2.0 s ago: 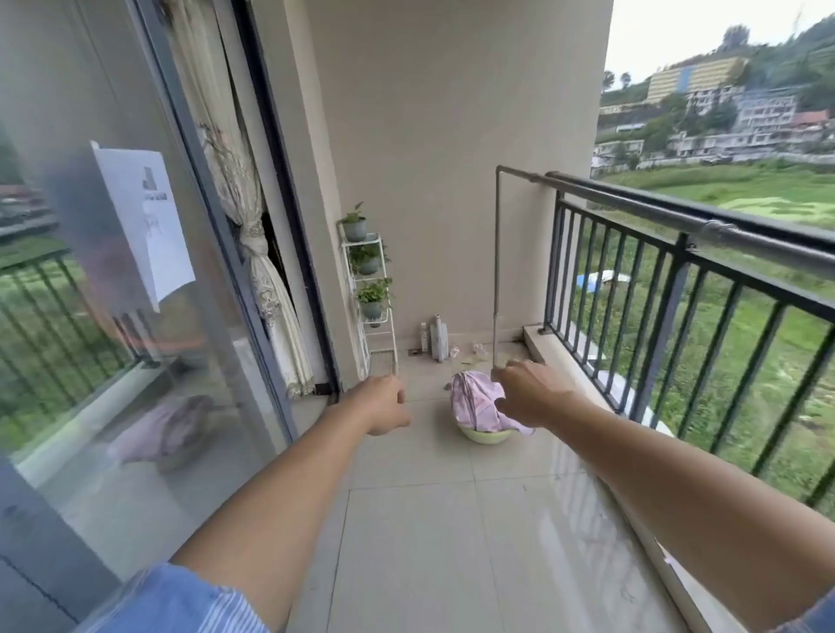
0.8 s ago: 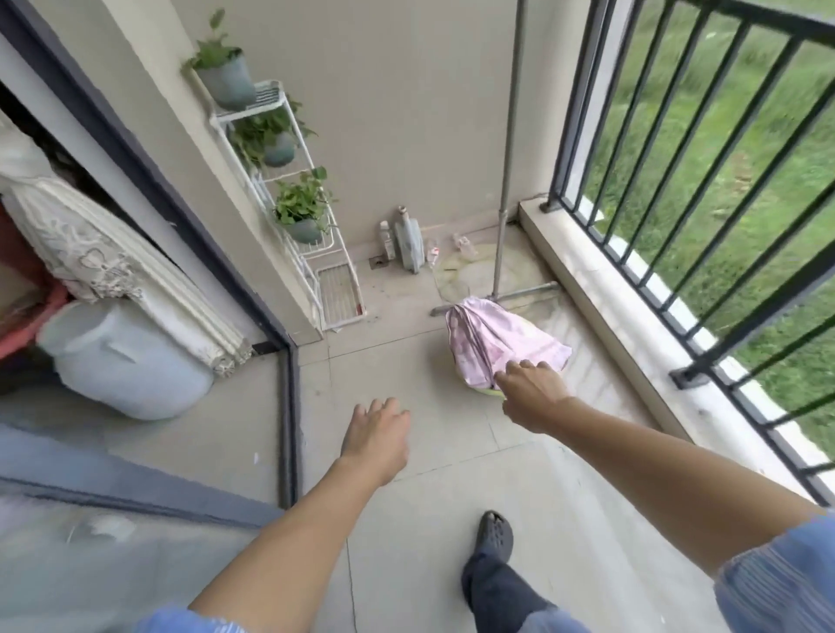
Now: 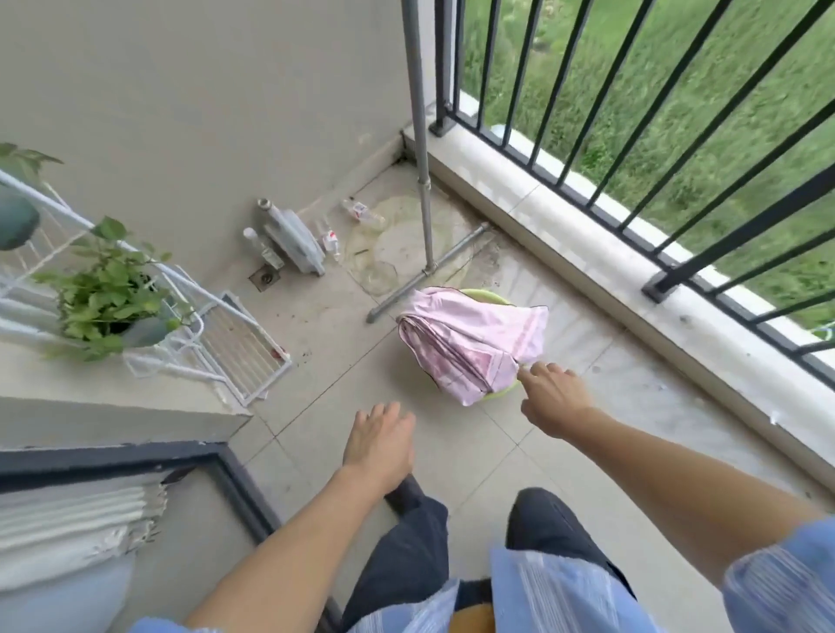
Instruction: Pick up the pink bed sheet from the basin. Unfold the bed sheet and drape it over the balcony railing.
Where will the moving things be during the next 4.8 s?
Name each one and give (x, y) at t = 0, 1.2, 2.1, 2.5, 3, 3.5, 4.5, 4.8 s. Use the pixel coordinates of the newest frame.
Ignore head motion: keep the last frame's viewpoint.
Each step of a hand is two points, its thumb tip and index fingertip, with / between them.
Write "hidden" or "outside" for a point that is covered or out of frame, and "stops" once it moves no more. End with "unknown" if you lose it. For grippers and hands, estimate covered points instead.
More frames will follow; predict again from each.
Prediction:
pink patterned bed sheet: (470, 339) (470, 324) (435, 273) (369, 180) (413, 117) (567, 76) outside hidden
left hand: (405, 430)/(405, 422) (417, 329)/(436, 296) (423, 235)/(428, 227) (349, 67)/(358, 44) (304, 112)/outside outside outside (521, 221)/(554, 174)
right hand: (530, 397)/(526, 382) (455, 351)/(471, 323) (482, 303)/(487, 289) (406, 197)/(445, 182) outside outside unknown

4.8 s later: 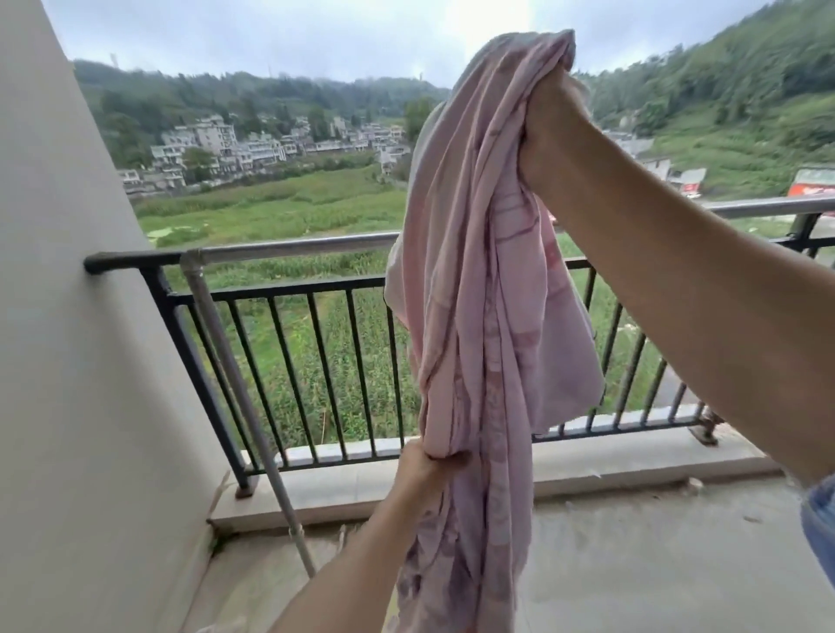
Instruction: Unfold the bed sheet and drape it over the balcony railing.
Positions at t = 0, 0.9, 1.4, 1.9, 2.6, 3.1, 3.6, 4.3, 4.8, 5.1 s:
pink patterned bed sheet: (483, 333) (368, 398) (367, 356) (360, 445) (278, 432) (239, 349) (269, 247) (273, 295) (239, 315) (255, 301)
left hand: (476, 466)/(464, 444) (316, 180)/(335, 180) (316, 404)/(308, 392) (94, 307)/(102, 301) (242, 370)/(258, 350) (122, 322)/(146, 301) (178, 264)/(199, 253) (181, 262)/(190, 242) (181, 274)/(186, 257) (213, 294)/(202, 258)
right hand: (540, 76)/(508, 87) (391, 350)/(389, 352) (394, 218)/(371, 224) (479, 377)/(493, 378) (337, 332)/(329, 284) (353, 214)/(329, 211) (293, 38)/(266, 12) (356, 176)/(356, 179) (235, 178)/(268, 211) (257, 131)/(252, 140)

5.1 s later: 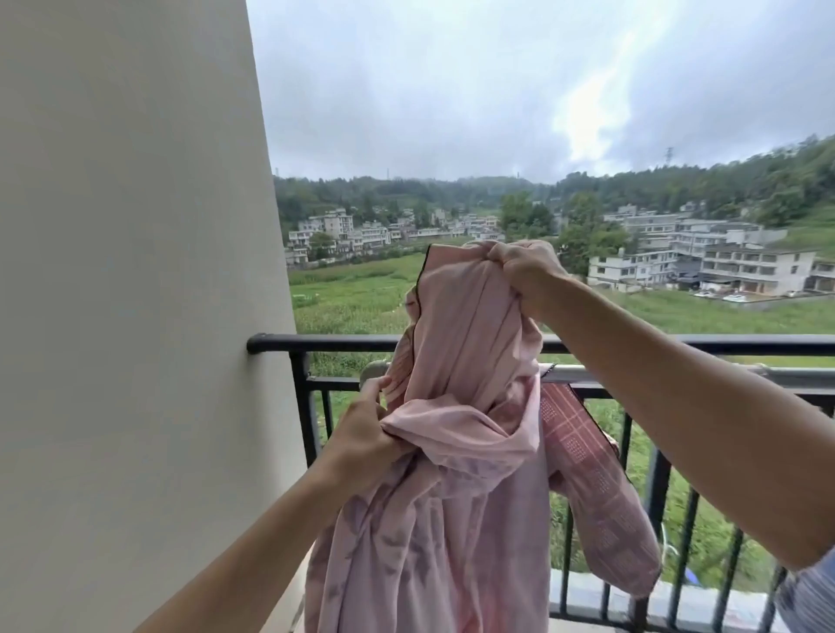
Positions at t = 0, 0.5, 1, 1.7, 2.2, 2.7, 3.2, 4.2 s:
pink patterned bed sheet: (463, 450) (567, 484) (621, 488) (482, 463) (511, 515) (579, 515) (566, 540) (536, 588)
left hand: (420, 438)/(405, 386) (516, 434)/(478, 428) (526, 381)/(522, 398) (467, 383)/(449, 374) (478, 468)/(436, 442) (473, 365)/(474, 368) (467, 372)/(434, 362) (443, 374)/(452, 386)
right hand: (485, 248)/(478, 257) (677, 335)/(684, 344) (679, 343)/(658, 343) (575, 328)/(581, 336) (565, 385)/(555, 391) (627, 342)/(649, 332) (622, 356)/(624, 362) (610, 391)/(656, 358)

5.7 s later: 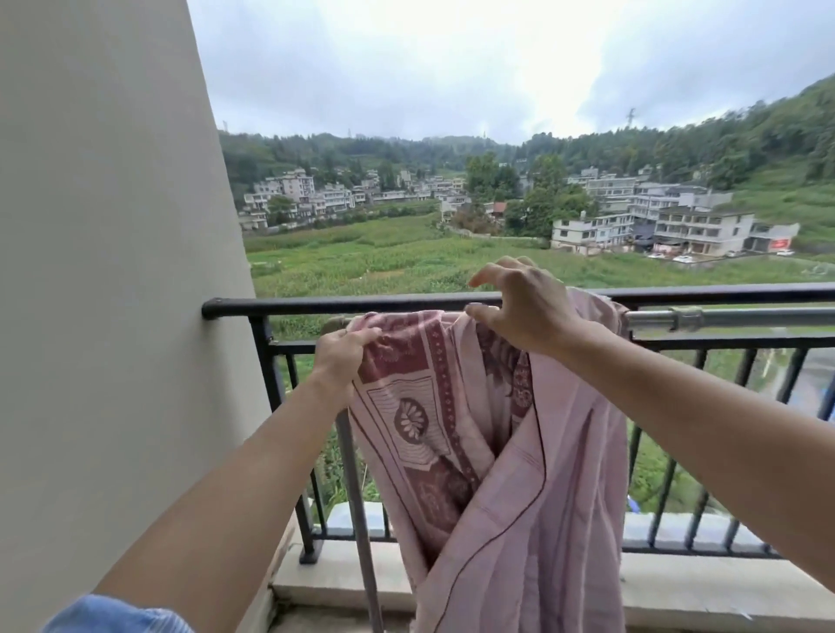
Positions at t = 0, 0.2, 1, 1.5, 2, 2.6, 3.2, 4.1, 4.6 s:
pink patterned bed sheet: (502, 457) (502, 462) (510, 461) (500, 451) (500, 427) (564, 426) (629, 441) (553, 443) (549, 452)
left hand: (385, 330)/(386, 330) (358, 325)/(368, 323) (387, 359)/(406, 372) (414, 343)/(472, 380) (342, 301)/(346, 303) (538, 309)/(528, 307) (539, 313)/(516, 319) (381, 351)/(414, 359) (402, 343)/(417, 357)
right hand: (465, 301)/(474, 278) (473, 323)/(460, 312) (536, 337)/(534, 311) (490, 321)/(494, 307) (521, 280)/(521, 287) (633, 293)/(630, 300) (816, 292)/(805, 306) (496, 315)/(494, 315) (502, 325)/(501, 325)

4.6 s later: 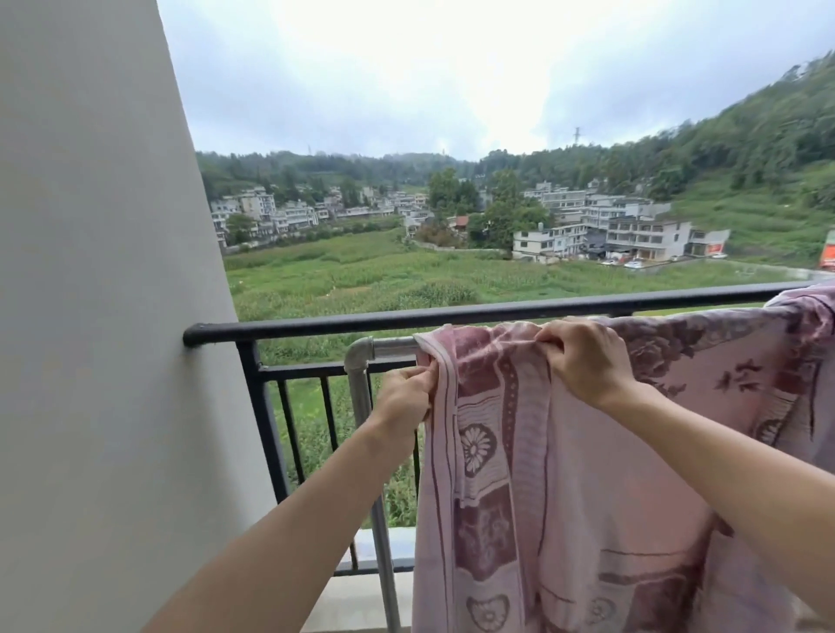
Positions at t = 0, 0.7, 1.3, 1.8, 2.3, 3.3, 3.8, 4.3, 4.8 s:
pink patterned bed sheet: (613, 470) (618, 443) (650, 445) (645, 438) (705, 424) (711, 392) (764, 424) (758, 390) (754, 389)
left hand: (443, 365)/(459, 379) (336, 289)/(344, 306) (488, 395)/(509, 400) (431, 324)/(435, 342) (530, 312)/(578, 311) (667, 258)/(666, 251) (648, 301)/(644, 291) (703, 298)/(702, 302) (717, 285)/(696, 296)
right hand: (541, 340)/(538, 340) (646, 263)/(639, 269) (530, 330)/(526, 330) (565, 309)/(578, 311) (552, 392)/(571, 405) (820, 283)/(826, 279) (717, 354)/(728, 342) (760, 265)/(754, 280) (769, 225)/(750, 234)

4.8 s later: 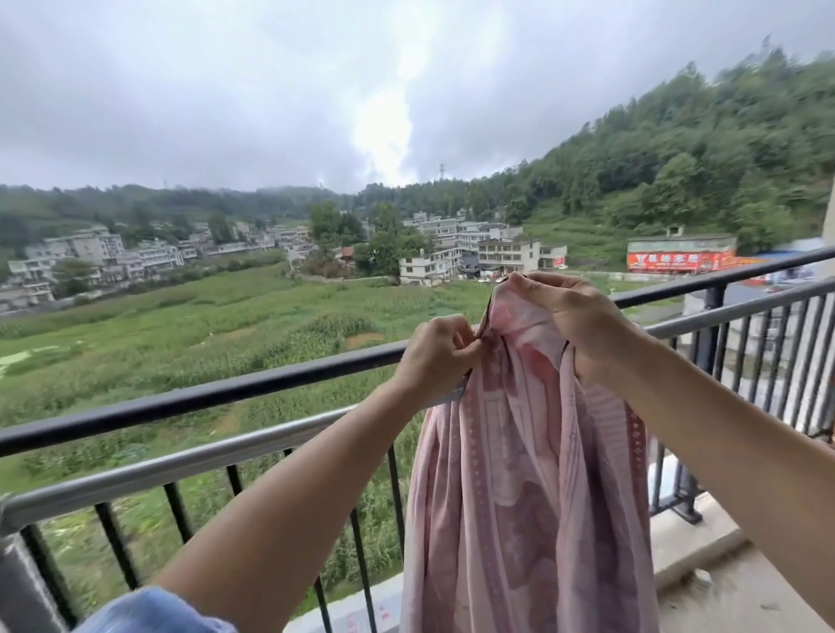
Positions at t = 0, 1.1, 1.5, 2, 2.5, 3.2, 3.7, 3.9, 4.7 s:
pink patterned bed sheet: (528, 463) (490, 449) (399, 533) (241, 623) outside outside outside outside (384, 579)
left hand: (488, 339)/(471, 353) (394, 283)/(378, 274) (130, 355)/(117, 380) (5, 519)/(2, 528) outside outside outside (115, 522)/(131, 495) (116, 485)/(118, 443)
right hand: (511, 277)/(499, 286) (518, 275)/(541, 311) (214, 432)/(227, 449) outside (159, 474)/(160, 458) (174, 452)/(199, 438) (236, 492)/(255, 463) (406, 493)/(411, 475) (368, 395)/(372, 401)

